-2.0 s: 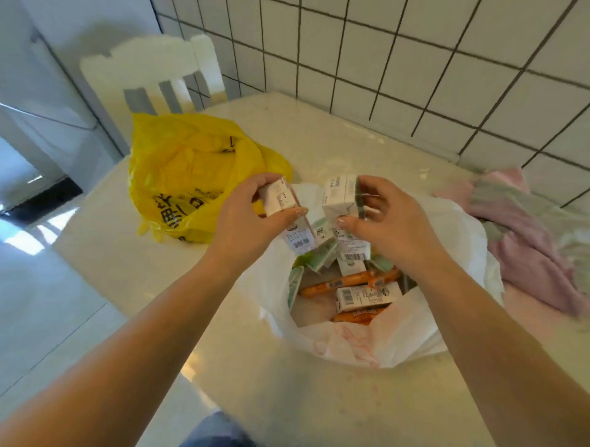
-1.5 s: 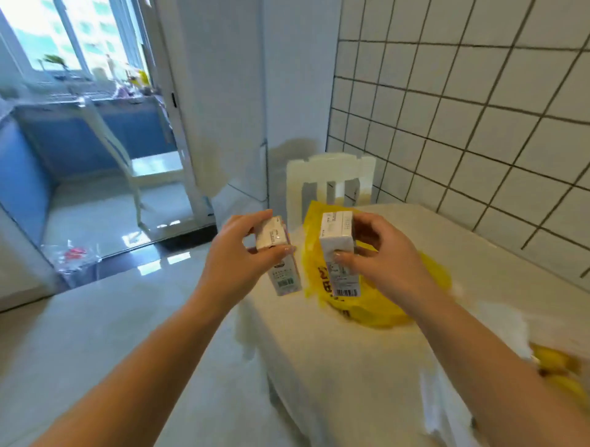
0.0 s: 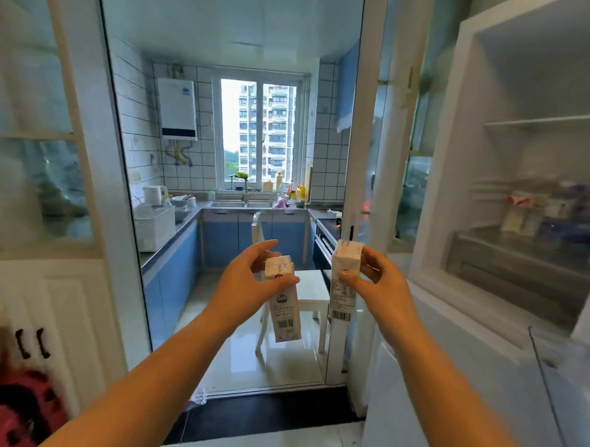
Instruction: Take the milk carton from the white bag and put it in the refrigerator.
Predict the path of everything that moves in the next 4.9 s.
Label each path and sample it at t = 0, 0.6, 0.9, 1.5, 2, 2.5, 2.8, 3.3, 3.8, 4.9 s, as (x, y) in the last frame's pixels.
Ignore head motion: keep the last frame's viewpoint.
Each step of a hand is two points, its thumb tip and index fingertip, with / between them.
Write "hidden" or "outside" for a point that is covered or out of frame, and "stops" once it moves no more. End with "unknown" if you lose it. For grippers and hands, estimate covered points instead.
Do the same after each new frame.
small white milk carton: (283, 299) (369, 217) (420, 214) (506, 214) (525, 220) (528, 221) (539, 224) (557, 226) (557, 225) (472, 205)
small white milk carton: (345, 281) (404, 219) (449, 214) (529, 215) (545, 221) (542, 220) (548, 221) (565, 222) (569, 224) (480, 206)
left hand: (294, 275)/(279, 239) (379, 213)/(376, 196) (432, 211)/(430, 194) (523, 212)/(522, 194) (547, 219)/(542, 200) (536, 238)/(540, 225) (546, 240)/(550, 230) (565, 241)/(567, 231) (564, 244)/(568, 231) (446, 279)/(469, 266)
right hand: (340, 271)/(354, 244) (405, 219)/(415, 205) (454, 212)/(465, 200) (538, 215)/(552, 204) (561, 227)/(577, 217) (555, 239)/(569, 226) (569, 239)/(580, 230) (587, 241)/outside (589, 243)/outside (455, 293)/(487, 278)

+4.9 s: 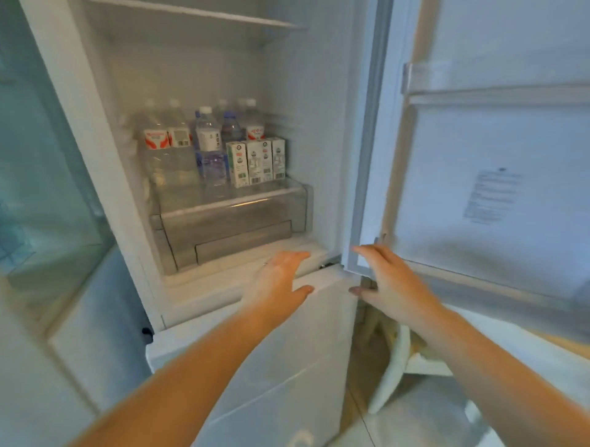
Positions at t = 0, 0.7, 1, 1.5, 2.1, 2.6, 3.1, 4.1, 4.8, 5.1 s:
left hand: (316, 283)/(310, 246) outside outside outside outside outside outside outside/(589, 235) outside outside
right hand: (347, 286)/(350, 244) outside outside outside outside outside outside outside outside outside

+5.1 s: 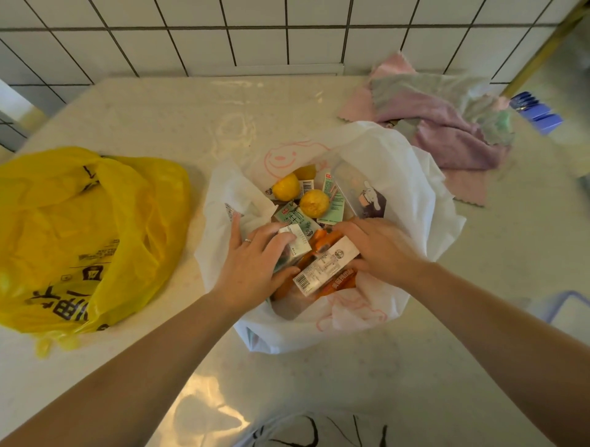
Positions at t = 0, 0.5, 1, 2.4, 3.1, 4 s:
small white milk carton: (291, 246) (281, 270) (264, 271) hidden hidden hidden
small white milk carton: (326, 265) (317, 281) (321, 271) hidden hidden hidden
left hand: (295, 267)/(288, 237) (284, 289)/(279, 242) (279, 275)/(259, 224) unknown
right hand: (345, 266)/(337, 233) (317, 289)/(300, 248) (320, 290)/(310, 240) unknown

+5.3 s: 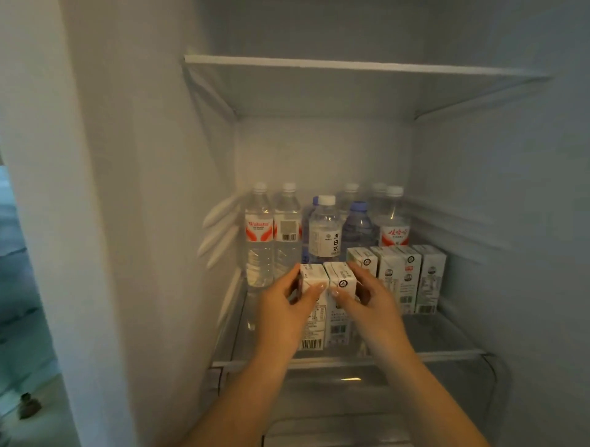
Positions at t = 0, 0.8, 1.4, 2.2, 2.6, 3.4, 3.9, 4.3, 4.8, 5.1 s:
small white milk carton: (313, 305) (315, 302) (320, 284) (316, 280) (312, 282) (312, 282) hidden hidden hidden hidden
small white milk carton: (340, 302) (340, 296) (343, 281) (343, 279) (337, 285) (337, 285) hidden hidden hidden hidden
left hand: (323, 286)/(315, 259) (340, 324)/(327, 278) (336, 306)/(334, 262) (335, 307)/(324, 258) (310, 378)/(295, 314) unknown
right hand: (328, 288)/(338, 262) (339, 332)/(342, 285) (333, 311)/(338, 276) (339, 310)/(341, 280) (350, 367)/(348, 320) unknown

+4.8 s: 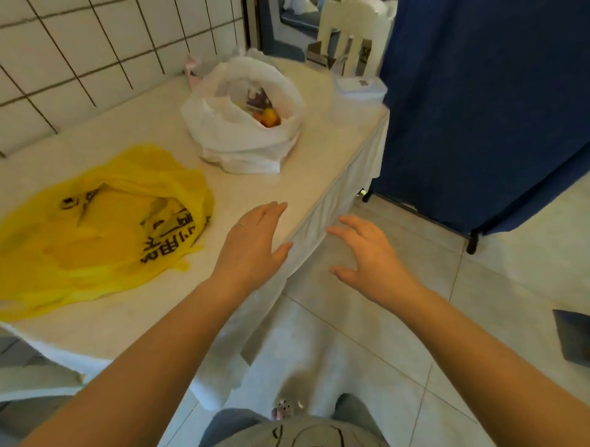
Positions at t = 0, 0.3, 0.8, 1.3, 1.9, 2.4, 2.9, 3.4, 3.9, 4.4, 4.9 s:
small white milk carton: hidden hidden hidden hidden hidden hidden (210, 155) (210, 155) (210, 155) (205, 156) (197, 143)
small white milk carton: hidden hidden hidden hidden hidden hidden hidden (224, 148) (224, 148) (225, 133) (221, 119)
yellow citrus fruit: hidden (235, 109) (235, 109) (235, 109) (235, 108) (262, 109) (269, 118) (261, 113) stops
left hand: (289, 240)/(281, 200) (297, 173)/(284, 143) (286, 123)/(268, 104) (262, 104)/(248, 84) (233, 132)/(219, 115) (241, 141)/(223, 126) (234, 153)/(213, 130) (225, 154)/(193, 138) (214, 146)/(188, 142) (209, 148)/(200, 143) (203, 141)/(183, 128)
right hand: (329, 268)/(326, 225) (329, 184)/(321, 155) (312, 117)/(296, 98) (274, 97)/(258, 82) (238, 116)/(222, 108) (265, 122)/(250, 114) (258, 126)/(248, 123) (231, 144)/(206, 137) (230, 144)/(209, 143) (230, 130)/(209, 125) (225, 126)/(199, 109)

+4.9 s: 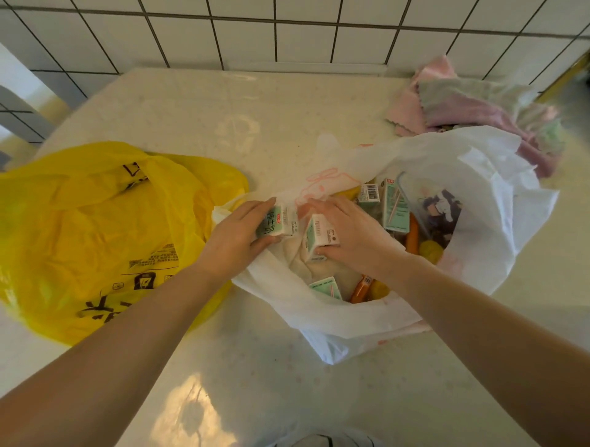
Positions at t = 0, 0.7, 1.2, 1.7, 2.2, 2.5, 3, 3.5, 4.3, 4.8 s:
small white milk carton: (277, 221) (259, 202) (44, 424) hidden hidden hidden hidden hidden hidden outside
small white milk carton: (319, 237) (320, 224) (177, 407) hidden hidden hidden hidden hidden hidden hidden
left hand: (275, 234)/(271, 196) (265, 218)/(247, 180) outside unknown
right hand: (316, 247)/(309, 194) (311, 235)/(320, 190) (188, 381)/(125, 331) unknown

